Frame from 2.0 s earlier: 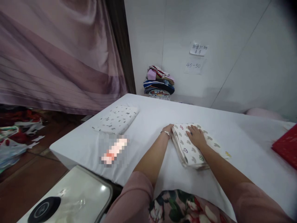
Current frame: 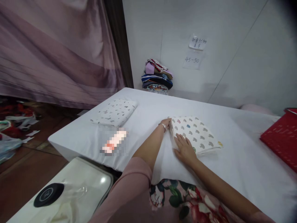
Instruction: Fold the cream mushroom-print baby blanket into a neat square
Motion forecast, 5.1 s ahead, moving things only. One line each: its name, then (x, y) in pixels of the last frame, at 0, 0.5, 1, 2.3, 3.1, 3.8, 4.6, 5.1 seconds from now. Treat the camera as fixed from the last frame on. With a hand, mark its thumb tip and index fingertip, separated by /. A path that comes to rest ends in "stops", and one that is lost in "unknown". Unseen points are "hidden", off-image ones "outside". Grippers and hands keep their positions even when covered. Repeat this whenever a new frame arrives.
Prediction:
cream mushroom-print baby blanket: (193, 133) (194, 133) (192, 133) (189, 133) (184, 134) (185, 135) (183, 134) (178, 129)
left hand: (172, 119)/(173, 120) (171, 119)/(174, 121) (172, 119)/(169, 117) (173, 127)/(168, 116) (175, 136)/(174, 129) (174, 147)/(176, 140) (173, 148)/(179, 142) (157, 130)/(163, 126)
right hand: (176, 149)/(175, 137) (177, 152)/(173, 141) (177, 154)/(173, 145) (205, 146)/(205, 141) (203, 153)/(202, 144) (192, 154)/(187, 149) (193, 160)/(188, 155) (188, 157)/(183, 152)

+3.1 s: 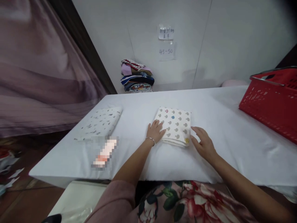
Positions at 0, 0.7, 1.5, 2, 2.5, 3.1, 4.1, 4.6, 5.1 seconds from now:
cream mushroom-print baby blanket: (173, 125) (173, 126) (171, 125) (166, 122) stops
left hand: (165, 130)/(163, 123) (166, 140)/(166, 133) (166, 142)/(169, 134) (147, 129)/(152, 124) (166, 136)/(166, 130) (168, 139)/(166, 132) (154, 126)/(153, 129) (152, 123)/(152, 127) (151, 122)/(151, 125)
right hand: (191, 138)/(189, 129) (182, 142)/(178, 138) (185, 146)/(179, 143) (179, 145)/(173, 143) (188, 122)/(187, 116) (193, 124)/(191, 120) (162, 143)/(157, 137) (161, 145)/(155, 139) (162, 145)/(156, 139)

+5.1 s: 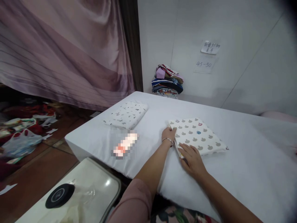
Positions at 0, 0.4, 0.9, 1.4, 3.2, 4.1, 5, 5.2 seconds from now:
cream mushroom-print baby blanket: (195, 136) (195, 136) (194, 135) (193, 136) (201, 153) (208, 153) stops
left hand: (175, 129)/(174, 132) (172, 129)/(170, 128) (174, 153)/(184, 145) (179, 153)/(186, 146) (177, 135)/(175, 135) (175, 139)/(177, 137) (175, 140)/(175, 137) (175, 139)/(174, 137)
right hand: (184, 159)/(178, 150) (184, 158)/(177, 149) (197, 161)/(191, 149) (221, 151)/(210, 140) (204, 132)/(206, 128) (185, 156)/(185, 149) (188, 155)/(186, 156) (186, 156)/(187, 157)

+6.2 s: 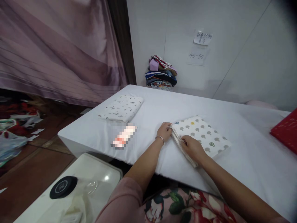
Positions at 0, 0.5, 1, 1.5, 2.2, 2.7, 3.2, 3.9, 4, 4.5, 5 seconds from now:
left hand: (170, 129)/(172, 124) (170, 128)/(173, 126) (175, 134)/(172, 129) (178, 139)/(177, 139) (179, 138)/(177, 140) (176, 137)/(174, 136) (174, 132)/(173, 128) (172, 127)/(174, 125) (170, 128)/(173, 126) (171, 128)/(175, 129) (170, 128)/(174, 129)
right hand: (183, 142)/(182, 143) (182, 142)/(182, 141) (186, 140)/(184, 140) (183, 142)/(183, 142) (178, 146)/(182, 140) (187, 139)/(185, 134) (183, 144)/(180, 141) (186, 164)/(180, 154) (189, 163)/(183, 153) (188, 151)/(188, 151) (190, 149)/(189, 152)

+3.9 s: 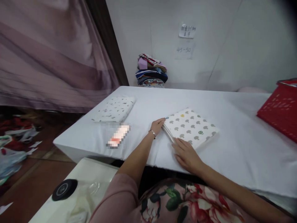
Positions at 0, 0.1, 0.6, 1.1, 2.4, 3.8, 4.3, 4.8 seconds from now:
left hand: (164, 121)/(166, 120) (162, 123)/(165, 120) (163, 123)/(167, 123) (162, 123)/(166, 123) (163, 124)/(168, 124) (166, 130)/(167, 131) (173, 136)/(172, 137) (173, 137)/(172, 137)
right hand: (177, 154)/(172, 145) (180, 152)/(174, 144) (179, 142)/(180, 142) (181, 139)/(180, 142) (182, 140)/(180, 141) (177, 140)/(177, 139) (179, 137)/(177, 137) (176, 143)/(176, 139)

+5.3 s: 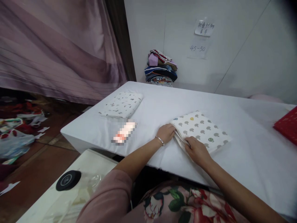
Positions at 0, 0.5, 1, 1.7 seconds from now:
left hand: (174, 132)/(175, 131) (170, 125)/(171, 124) (170, 126)/(172, 121) (168, 124)/(170, 122)
right hand: (187, 144)/(184, 142) (186, 144)/(183, 142) (185, 145)/(183, 143) (185, 159)/(180, 149)

